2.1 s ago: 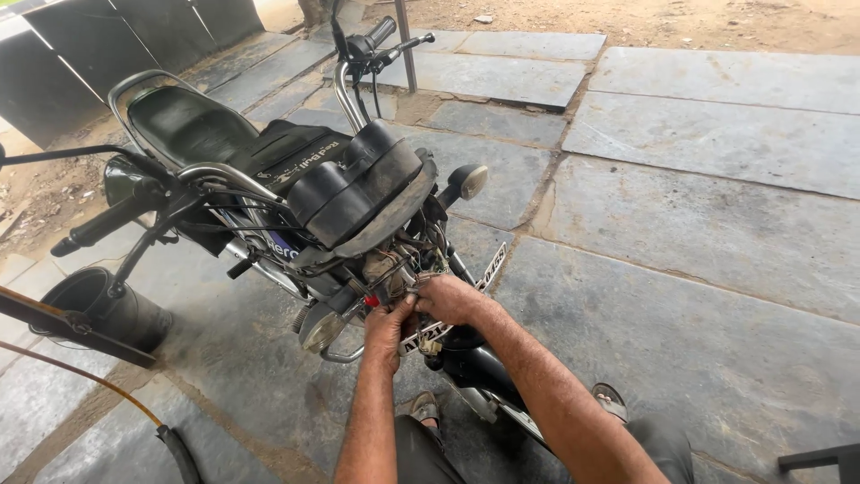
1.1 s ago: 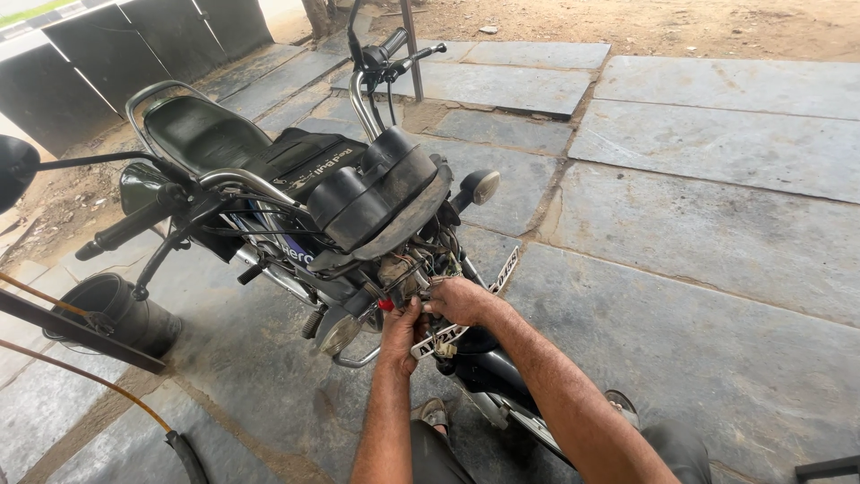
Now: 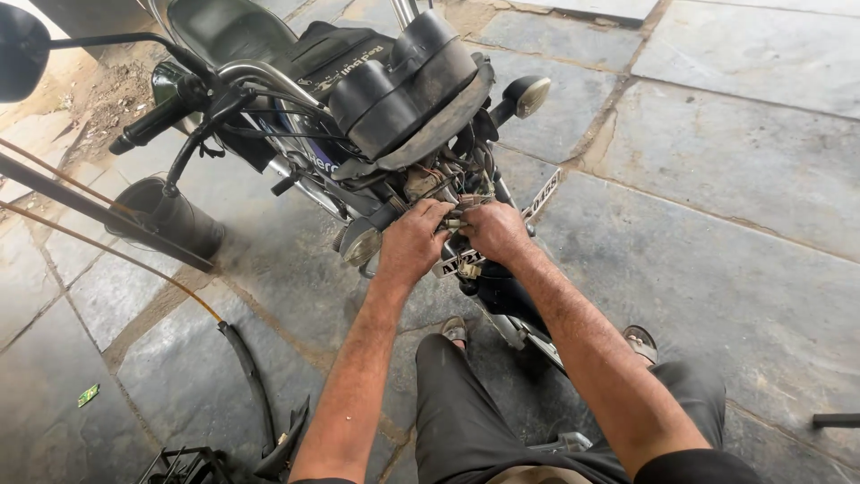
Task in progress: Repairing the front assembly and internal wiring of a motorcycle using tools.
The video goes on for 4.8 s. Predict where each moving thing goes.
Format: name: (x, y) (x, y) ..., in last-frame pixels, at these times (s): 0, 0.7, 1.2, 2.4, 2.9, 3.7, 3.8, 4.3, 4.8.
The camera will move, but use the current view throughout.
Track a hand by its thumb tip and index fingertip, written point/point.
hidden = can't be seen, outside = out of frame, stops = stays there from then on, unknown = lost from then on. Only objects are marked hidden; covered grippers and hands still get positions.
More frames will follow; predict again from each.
left hand: (451, 233)/(452, 207) (454, 231)/(443, 216) (449, 233)/(439, 230) (449, 234)/(446, 237) (457, 234)/(448, 229) (448, 230)/(452, 229) (437, 223)/(444, 229) stops
right hand: (464, 233)/(467, 227) (469, 227)/(465, 220) (463, 236)/(466, 228) (461, 236)/(451, 223) (455, 230)/(447, 223) (460, 239)/(459, 228) (460, 241)/(461, 231) stops

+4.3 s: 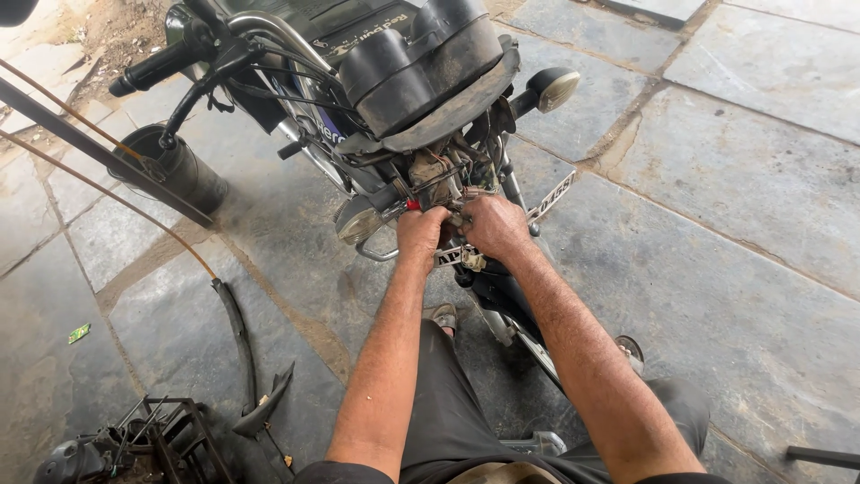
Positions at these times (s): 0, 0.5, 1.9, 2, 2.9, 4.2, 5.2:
wiring bundle with white plastic connectors: (460, 212) (458, 213) (460, 208) (459, 207) (465, 203) (475, 196) (480, 192)
left hand: (446, 213)/(448, 218) (447, 213)/(450, 218) (446, 218)/(451, 212) (445, 220)/(448, 212) (442, 341)/(426, 335) (445, 360)/(420, 333) (441, 273)/(425, 259)
right hand: (464, 230)/(468, 223) (471, 229)/(470, 223) (472, 230)/(478, 219) (471, 228)/(478, 218) (470, 220)/(478, 218) (507, 184)/(494, 190) (508, 188)/(496, 207)

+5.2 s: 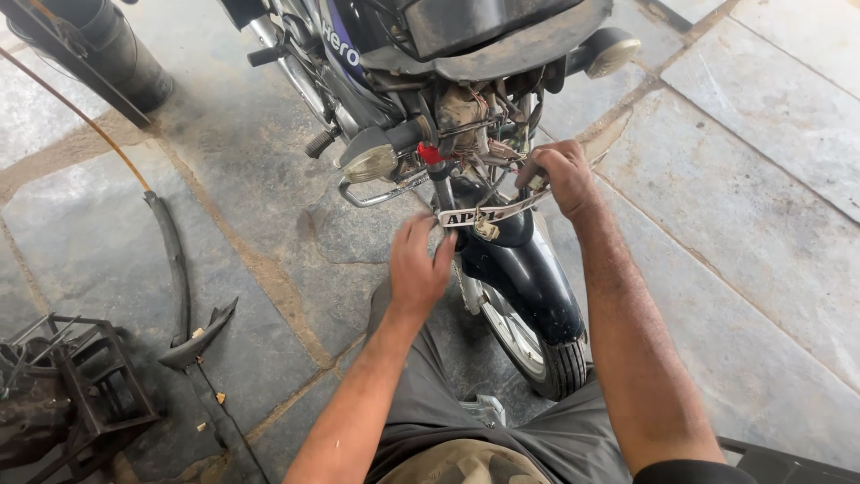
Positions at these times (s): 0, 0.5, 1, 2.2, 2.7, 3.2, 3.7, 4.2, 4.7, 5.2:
wiring bundle with white plastic connectors: (508, 159) (500, 172) (495, 179) (478, 183) (480, 174) (489, 170) (493, 171) (495, 168) (475, 180) (476, 185)
left hand: (451, 236)/(435, 218) (453, 184)/(448, 179) (459, 181)/(455, 173) (464, 178)/(464, 187) (460, 170)/(459, 171) (467, 172)/(464, 172) (468, 172)/(464, 172) (476, 171)/(478, 171) (453, 185)/(456, 191) (458, 187)/(464, 196)
right hand: (539, 160)/(519, 178) (537, 173)/(511, 172) (519, 193)/(500, 180) (492, 198)/(484, 183) (484, 181)/(484, 176) (502, 168)/(500, 167) (508, 171)/(501, 166) (512, 180)/(501, 169) (492, 193)/(488, 174) (491, 197)/(496, 189)

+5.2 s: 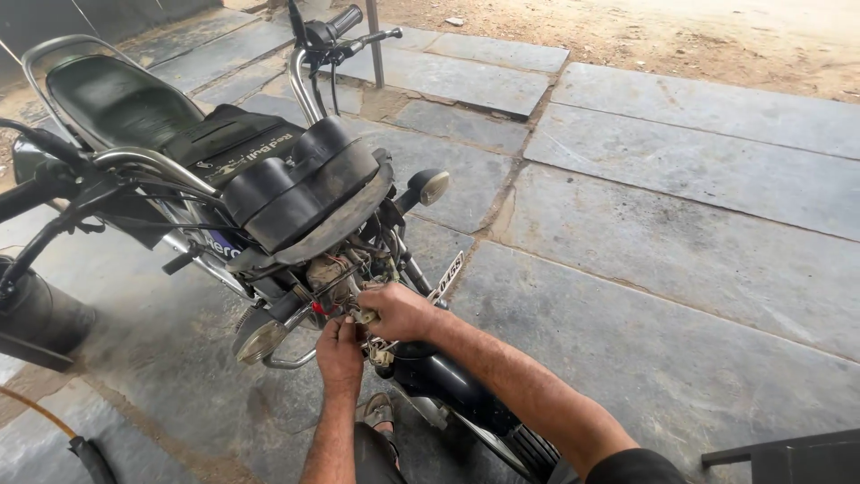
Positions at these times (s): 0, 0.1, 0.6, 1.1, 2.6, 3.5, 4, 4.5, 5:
wiring bundle with white plastic connectors: (360, 312) (363, 311) (365, 316) (363, 322) (366, 298) (367, 289) stops
left hand: (348, 318)/(359, 322) (348, 318)/(360, 322) (349, 320)/(361, 324) (348, 320)/(360, 321) (354, 296)/(361, 300) (364, 296)/(367, 292) (367, 296)/(366, 293) (355, 295)/(363, 292) (356, 294)/(363, 292)
right hand: (372, 320)/(373, 313) (371, 315)/(366, 309) (378, 317)/(359, 318) (374, 329)/(356, 324) (384, 308)/(368, 296) (381, 298)/(379, 287) stops

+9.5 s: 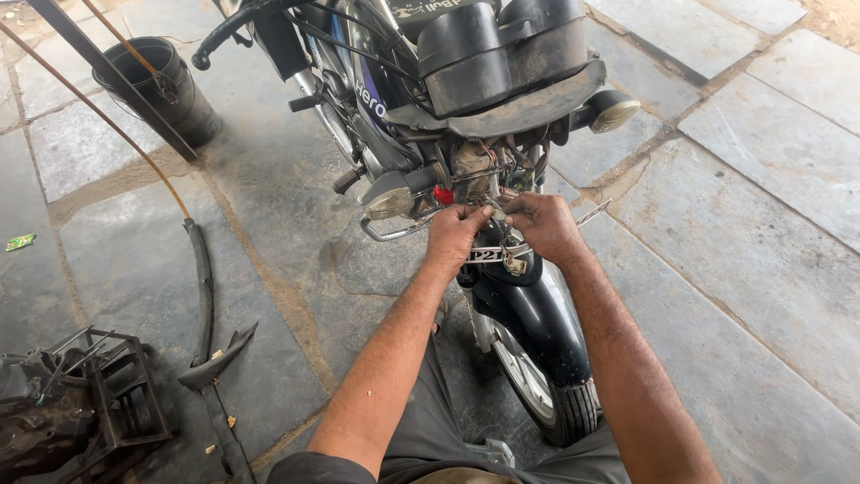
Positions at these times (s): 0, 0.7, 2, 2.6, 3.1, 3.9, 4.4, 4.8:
left hand: (490, 210)/(488, 221) (496, 216)/(492, 222) (492, 215)/(491, 228) (497, 221)/(494, 231) (481, 215)/(484, 226) (481, 219)/(478, 229) (481, 221)/(479, 231) (467, 218)/(465, 218)
right hand: (505, 220)/(507, 213) (508, 226)/(507, 216) (510, 229)/(509, 213) (512, 227)/(510, 213) (505, 221)/(507, 209) (491, 233)/(500, 236) (490, 230)/(497, 232) (494, 226)/(491, 206)

